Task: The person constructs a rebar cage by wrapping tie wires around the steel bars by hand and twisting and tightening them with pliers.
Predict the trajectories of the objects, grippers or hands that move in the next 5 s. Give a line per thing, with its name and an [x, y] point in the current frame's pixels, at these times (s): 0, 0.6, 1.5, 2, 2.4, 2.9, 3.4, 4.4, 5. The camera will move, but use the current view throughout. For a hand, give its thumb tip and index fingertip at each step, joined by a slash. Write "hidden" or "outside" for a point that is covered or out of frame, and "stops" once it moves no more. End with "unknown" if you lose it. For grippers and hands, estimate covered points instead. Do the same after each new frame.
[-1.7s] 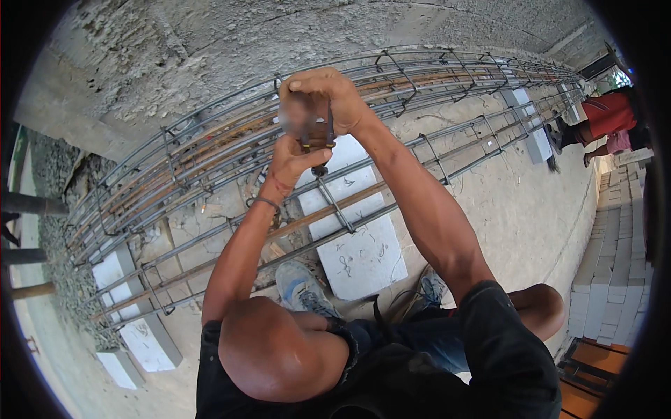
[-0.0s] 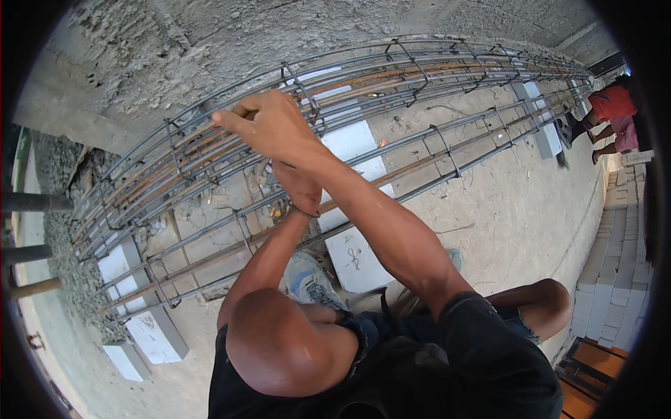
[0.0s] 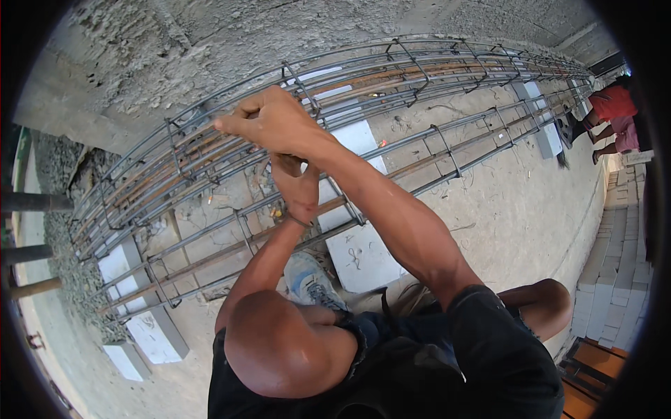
dark-handled pliers: [288, 162] [290, 155] [293, 144] [326, 159] [260, 108] [308, 142] [313, 117] [302, 139] [320, 113]
left hand: [312, 140]/[302, 133] [308, 122]/[320, 120] [299, 144]/[314, 117] [321, 122]/[331, 126] [314, 140]/[303, 134] [334, 143]/[331, 146] [331, 126]/[329, 136] [303, 139]/[314, 122] [334, 126]/[332, 127]
right hand: [227, 130]/[250, 132] [239, 128]/[292, 74] [284, 81]/[267, 96] [245, 116]/[301, 65] [233, 108]/[248, 105] [263, 141]/[279, 139] [296, 72]/[289, 70] [270, 101]/[269, 110] [282, 136]/[289, 87]

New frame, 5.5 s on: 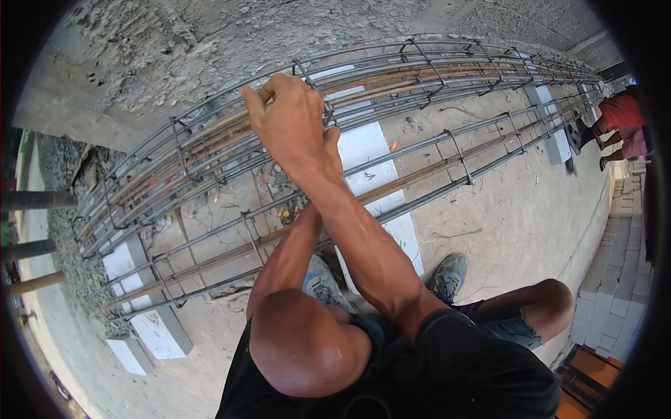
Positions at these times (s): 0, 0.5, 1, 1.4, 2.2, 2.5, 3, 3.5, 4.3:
dark-handled pliers: [326, 113] [319, 136] [370, 131] [508, 184] [510, 247] [507, 245] [506, 249] [503, 256] [499, 255]
left hand: [337, 134]/[333, 135] [338, 161]/[327, 150] [350, 158]/[351, 148] [338, 170]/[334, 170] [331, 169]/[327, 166] [330, 173]/[323, 160] [334, 171]/[327, 155] [334, 168]/[327, 165] [322, 154]/[322, 163]
right hand: [258, 88]/[275, 93] [277, 105]/[261, 112] [365, 36]/[345, 73] [417, 135]/[432, 169] [508, 214]/[504, 230] [505, 211]/[502, 225] [503, 217]/[501, 231] [499, 224]/[498, 238] [495, 226]/[493, 239]

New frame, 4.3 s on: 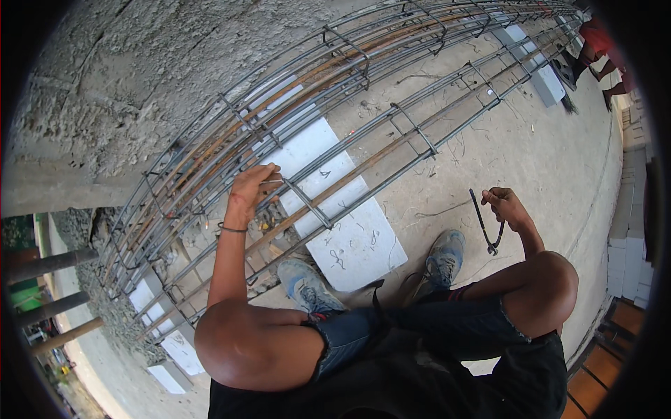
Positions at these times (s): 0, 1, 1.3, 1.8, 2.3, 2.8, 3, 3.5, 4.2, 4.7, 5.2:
thin tie wire: [441, 212] [441, 212] [422, 227] [355, 210] [271, 221] [256, 235] [255, 235] [252, 234] [248, 234] [215, 260] [203, 258]
left hand: [269, 167]/[274, 175] [305, 201]/[296, 204] [312, 201]/[306, 211] [308, 198]/[305, 211] [309, 199]/[310, 204] [309, 211]/[313, 205] [309, 214]/[307, 206] [314, 198]/[306, 191] [305, 199]/[305, 199] [332, 216]/[327, 213] [311, 212]/[307, 204]
right hand: [482, 191]/[484, 205] [451, 221]/[446, 216] [447, 216]/[443, 211] [429, 185]/[424, 181] [338, 202]/[337, 201] [329, 203]/[331, 201] [319, 193]/[319, 188] [290, 200]/[289, 192] [324, 202]/[327, 201] [314, 208]/[333, 204] [331, 197]/[331, 185]

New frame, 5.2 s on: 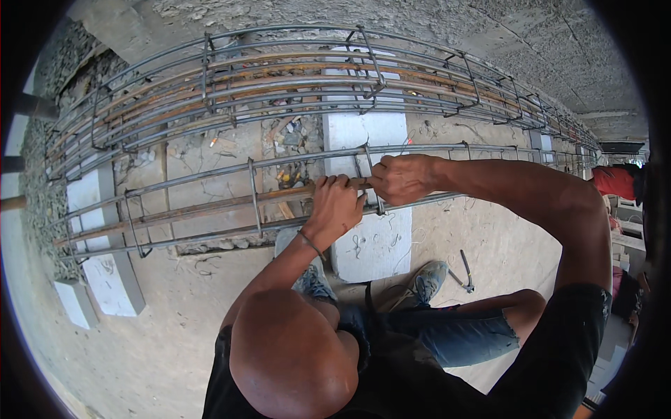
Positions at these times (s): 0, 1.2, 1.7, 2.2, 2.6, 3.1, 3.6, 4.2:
dark-handled pliers: [462, 275] [462, 275] [462, 275] [473, 258] [525, 242] [483, 174] [464, 172] [458, 167]
thin tie wire: [367, 189] [384, 170] [372, 165] [361, 160] [351, 157] [371, 165] stops
left hand: [358, 191]/[357, 181] [376, 188]/[369, 179] [356, 174]/[348, 182] [357, 180]/[355, 174] [357, 172]/[358, 166] [360, 188]/[365, 179] [366, 187]/[371, 172] [365, 187]/[373, 170]
right hand: [388, 188]/[392, 178] [461, 155]/[458, 138] [443, 278]/[446, 262] [452, 265]/[451, 257] [520, 241]/[520, 223] [470, 171]/[466, 122] [461, 175]/[454, 120] [469, 161]/[453, 112]

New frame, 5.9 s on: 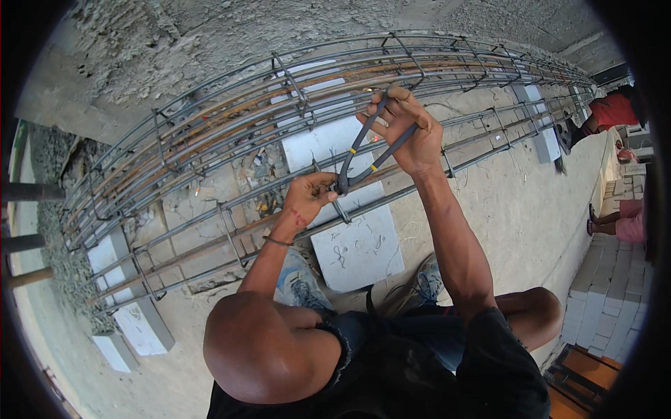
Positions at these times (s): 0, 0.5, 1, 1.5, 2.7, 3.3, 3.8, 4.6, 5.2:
dark-handled pliers: [366, 155] [349, 156] [330, 111] [329, 172] [329, 170] [332, 169] [335, 168] [338, 132] [335, 173]
left hand: [336, 198]/[338, 180] [351, 178]/[356, 162] [334, 140]/[342, 147] [337, 199]/[322, 171] [318, 185]/[302, 151] [357, 152]/[356, 147] [347, 198]/[326, 167] [339, 160]/[342, 154] [339, 187]/[319, 169]
right hand: [409, 104]/[391, 93] [342, 94]/[337, 101] [269, 130]/[342, 75] [302, 141]/[303, 164] [297, 161]/[306, 170] [282, 114]/[381, 90] [308, 145]/[302, 149] [292, 151]/[341, 93] [299, 178]/[305, 175]

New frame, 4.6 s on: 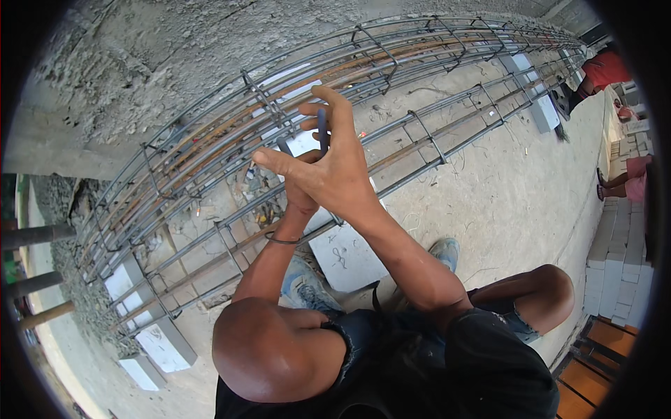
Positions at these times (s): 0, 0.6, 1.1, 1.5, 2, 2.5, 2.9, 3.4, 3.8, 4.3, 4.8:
dark-handled pliers: [309, 138] [310, 180] [307, 176] [305, 173] [302, 170] [322, 175] [321, 149] [368, 126] [410, 219] [345, 274] [345, 274]
thin tie wire: hidden hidden hidden hidden hidden hidden [303, 195] [288, 165] [231, 218] [259, 212] [262, 203]
left hand: [323, 163]/[326, 156] [327, 190]/[305, 175] [293, 156]/[302, 154] [321, 171]/[312, 164] [321, 153]/[318, 160] [327, 187]/[313, 173] [286, 179]/[282, 170] [284, 157]/[285, 160] [235, 215]/[241, 213] [261, 210]/[262, 204] [263, 222]/[256, 207]
right hand: [263, 166]/[305, 99] [267, 193]/[279, 187] [239, 151]/[284, 101] [221, 144]/[236, 133] [254, 154]/[234, 129] [272, 165]/[270, 178] [301, 76]/[287, 85] [389, 62]/[367, 59] [322, 220]/[337, 225] [272, 229]/[265, 210] [267, 201]/[264, 215]

